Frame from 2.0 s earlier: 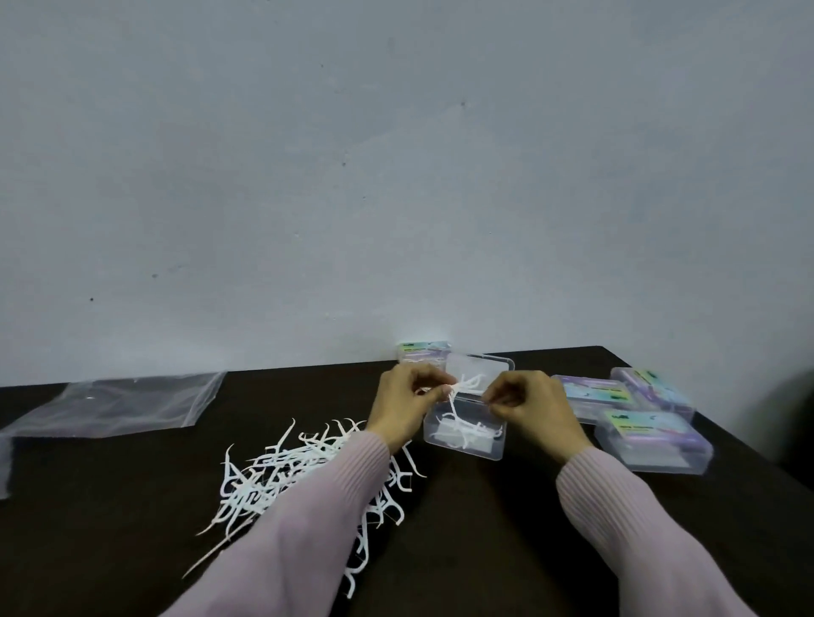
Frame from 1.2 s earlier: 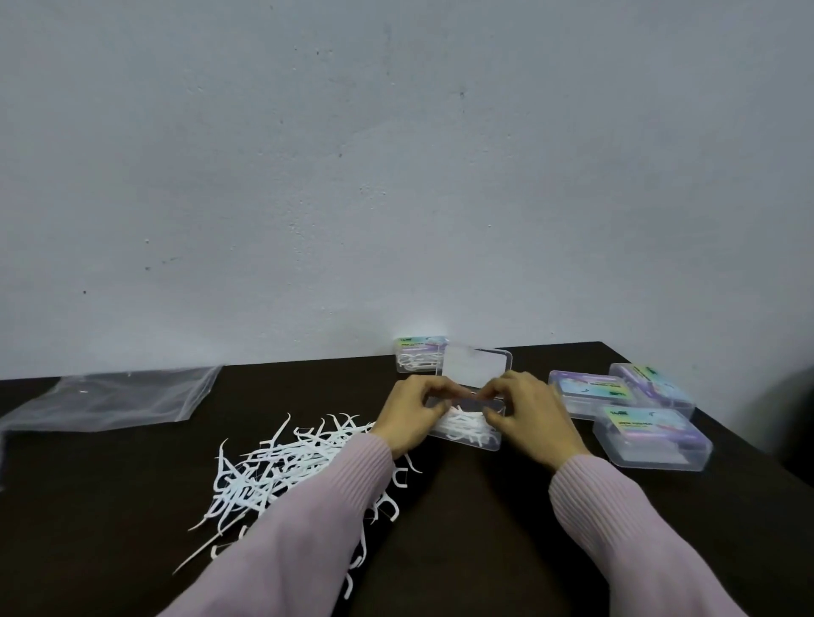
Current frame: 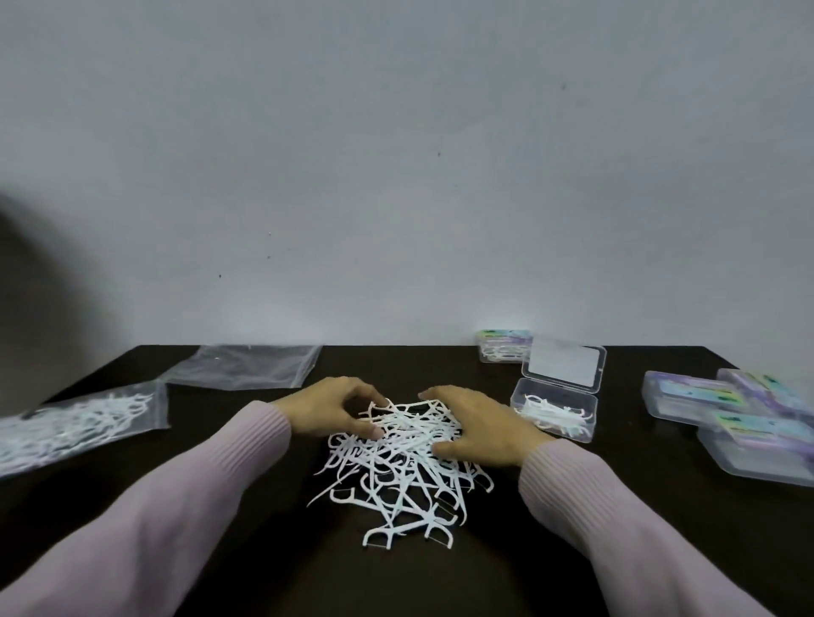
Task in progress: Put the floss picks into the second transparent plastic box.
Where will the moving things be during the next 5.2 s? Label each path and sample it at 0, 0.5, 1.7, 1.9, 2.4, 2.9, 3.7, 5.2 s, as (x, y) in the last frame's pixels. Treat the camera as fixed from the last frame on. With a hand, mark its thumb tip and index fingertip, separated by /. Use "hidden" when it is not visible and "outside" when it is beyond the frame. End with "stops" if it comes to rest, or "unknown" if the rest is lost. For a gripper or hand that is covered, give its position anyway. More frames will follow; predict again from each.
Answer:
bunch of white floss picks: (413, 415) (409, 418) (490, 358) (528, 351) (552, 356) (565, 368) (535, 349) (554, 407)
left hand: (383, 433)/(392, 404) (389, 426)/(389, 399) (431, 383)/(434, 375) (461, 373)/(464, 365) (540, 399)/(538, 394) (539, 382)/(542, 383) (527, 363)/(527, 360) (490, 387)/(504, 380)
right hand: (426, 443)/(415, 390) (416, 429)/(418, 394) (499, 373)/(506, 356) (534, 363)/(539, 351) (549, 377)/(555, 367) (569, 379)/(567, 363) (558, 408)/(541, 391) (538, 392)/(528, 390)

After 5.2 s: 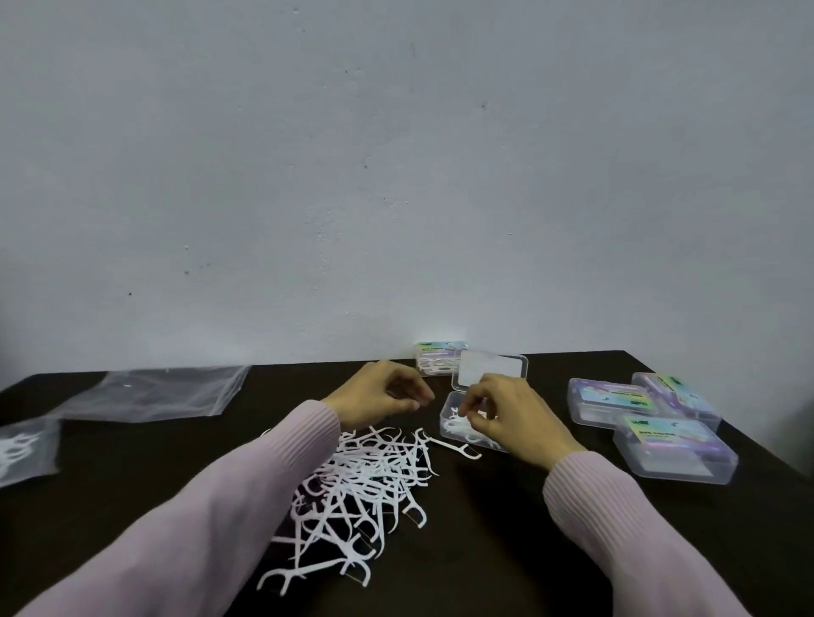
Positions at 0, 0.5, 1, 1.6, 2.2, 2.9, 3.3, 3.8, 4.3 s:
bunch of white floss picks: hidden (357, 453) (348, 450) (356, 426) (386, 377) (457, 352) (472, 360) (482, 390) (476, 359)
bunch of white floss picks: hidden hidden (372, 455) (392, 422) (472, 379) (487, 402) (481, 422) (481, 422) hidden
white floss pick: hidden hidden hidden hidden hidden (528, 434) (539, 434) (573, 447) hidden
left hand: (419, 404)/(433, 396) (330, 474)/(345, 438) (336, 456)/(345, 433) (335, 433)/(340, 417) (370, 380)/(375, 368) (442, 356)/(444, 347) (460, 369)/(461, 357) (473, 392)/(474, 381) (465, 370)/(460, 358)
right hand: (464, 407)/(455, 406) (367, 470)/(387, 421) (377, 458)/(368, 444) (395, 423)/(395, 417) (483, 382)/(478, 368) (493, 400)/(489, 390) (494, 406)/(488, 390) (503, 408)/(510, 403) (456, 404)/(474, 402)

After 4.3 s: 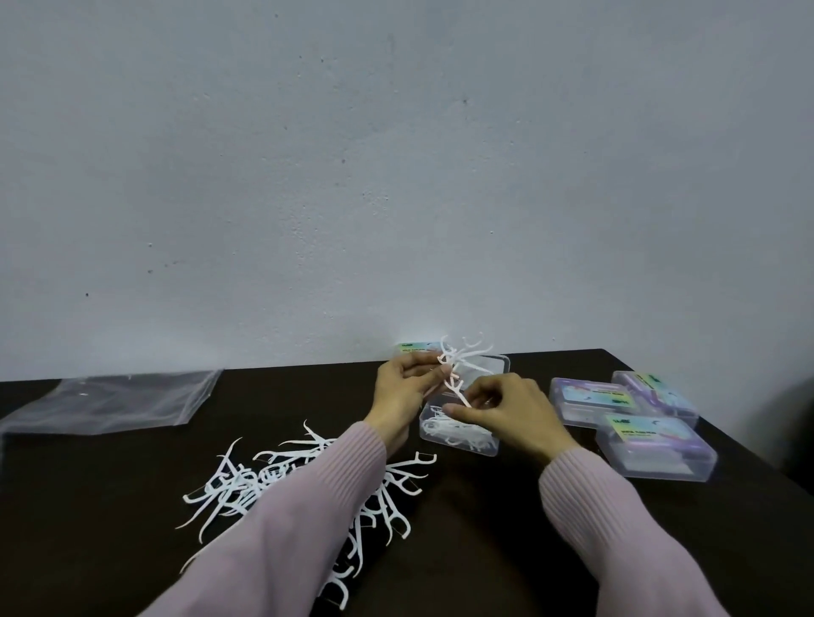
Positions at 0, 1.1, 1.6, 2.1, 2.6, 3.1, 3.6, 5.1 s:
bunch of white floss picks: (460, 360) (467, 394) (460, 393) (464, 384) (471, 389) (461, 376) (446, 364) (442, 359)
left hand: (449, 371)/(444, 358) (439, 385)/(455, 381) (437, 415)/(443, 394) (438, 388)/(435, 369) (457, 410)/(458, 391) (452, 377)/(447, 370) (436, 364)/(426, 354) (441, 357)/(432, 357)
right hand: (441, 406)/(458, 404) (479, 395)/(479, 383) (471, 393)/(467, 373) (476, 390)/(477, 373) (489, 394)/(484, 378) (490, 386)/(485, 369) (486, 385)/(483, 369) (480, 381)/(474, 375)

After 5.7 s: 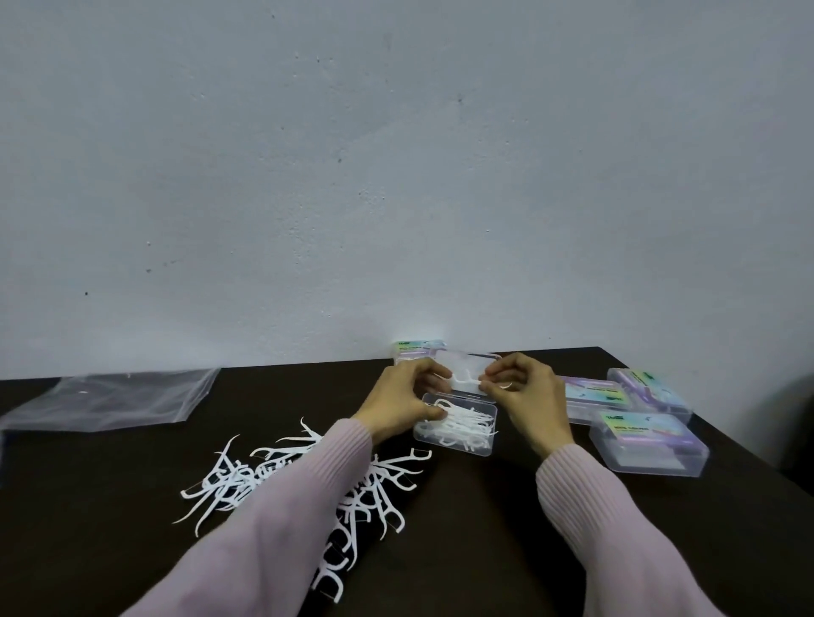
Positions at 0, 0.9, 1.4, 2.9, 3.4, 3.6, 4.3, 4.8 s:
bunch of white floss picks: (463, 384) (451, 418) (451, 418) hidden hidden hidden hidden hidden
bunch of white floss picks: hidden hidden hidden (314, 460) (317, 442) (320, 437) (397, 372) (457, 376)
left hand: (444, 413)/(452, 377) (430, 405)/(439, 392) (422, 393)/(439, 387) (279, 489)/(298, 443) (292, 445)/(299, 432) (292, 440)/(300, 428) (346, 384)/(345, 380) (424, 383)/(422, 378)
right hand: (478, 382)/(486, 370) (471, 422)/(460, 417) (533, 425)/(530, 410) (331, 476)/(323, 450) (335, 437)/(329, 417) (340, 438)/(338, 428) (434, 387)/(434, 376) (482, 382)/(482, 371)

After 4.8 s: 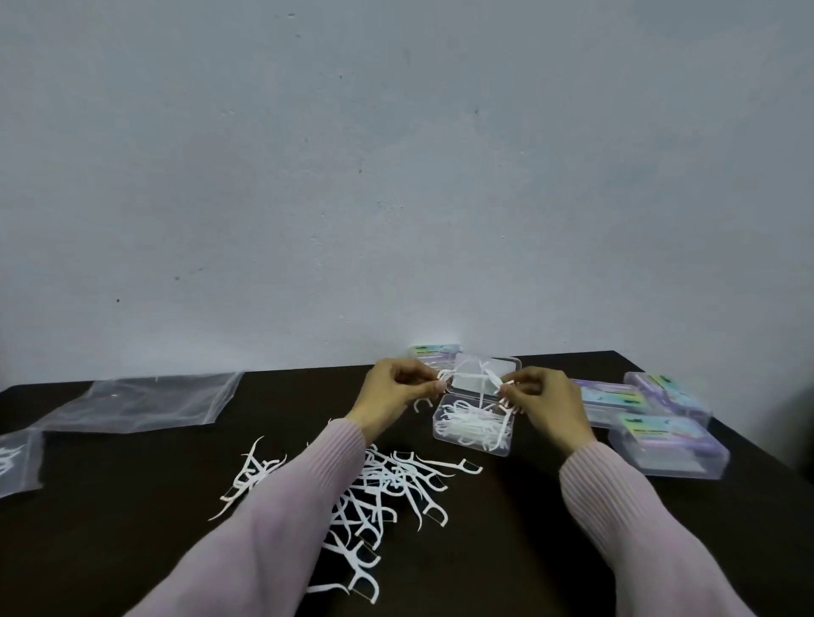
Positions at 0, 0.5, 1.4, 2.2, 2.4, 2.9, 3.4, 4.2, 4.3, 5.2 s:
bunch of white floss picks: (476, 379) (506, 386) (488, 380) (504, 369) (503, 372) (514, 370) (508, 384) (477, 407) (476, 412) (475, 420)
left hand: (444, 386)/(441, 381) (472, 407)/(470, 402) (476, 390)/(470, 387) (489, 383)/(487, 377) (485, 392)/(485, 387) (466, 386)/(464, 387) (508, 419)/(475, 377) (456, 405)/(459, 395) (453, 405)/(459, 397) (444, 399)/(452, 393)
right hand: (500, 386)/(500, 375) (521, 383)/(514, 374) (499, 376)/(496, 367) (508, 366)/(509, 357) (504, 368)/(503, 360) (518, 366)/(518, 357) (505, 376)/(504, 368) (496, 395)/(492, 387) (494, 403)/(495, 396) (496, 413)/(485, 409)

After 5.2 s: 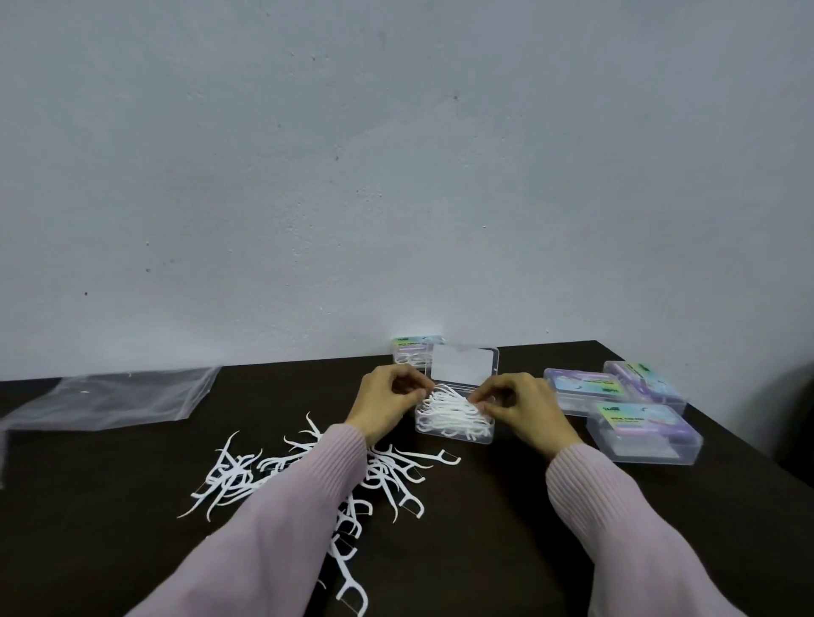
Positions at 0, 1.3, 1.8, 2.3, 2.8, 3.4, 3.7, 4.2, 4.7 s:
small bunch of white floss picks: hidden (249, 468) (265, 465) (258, 420) (345, 373) (459, 387) (468, 394) (455, 403) (455, 403)
small bunch of white floss picks: hidden (351, 462) (328, 461) (321, 435) (409, 366) (476, 384) (482, 390) (489, 392) (498, 390)
left hand: (424, 390)/(432, 384) (246, 481)/(235, 455) (265, 469)/(260, 457) (261, 425)/(258, 414) (350, 375)/(343, 371) (454, 388)/(453, 377) (466, 397)/(464, 385) (435, 383)/(440, 373) (440, 393)/(442, 385)
right hand: (477, 404)/(465, 399) (363, 464)/(351, 446) (327, 456)/(331, 446) (333, 432)/(335, 433) (424, 371)/(420, 372) (481, 388)/(468, 366) (482, 387)/(486, 379) (483, 394)/(474, 375) (481, 405)/(473, 366)

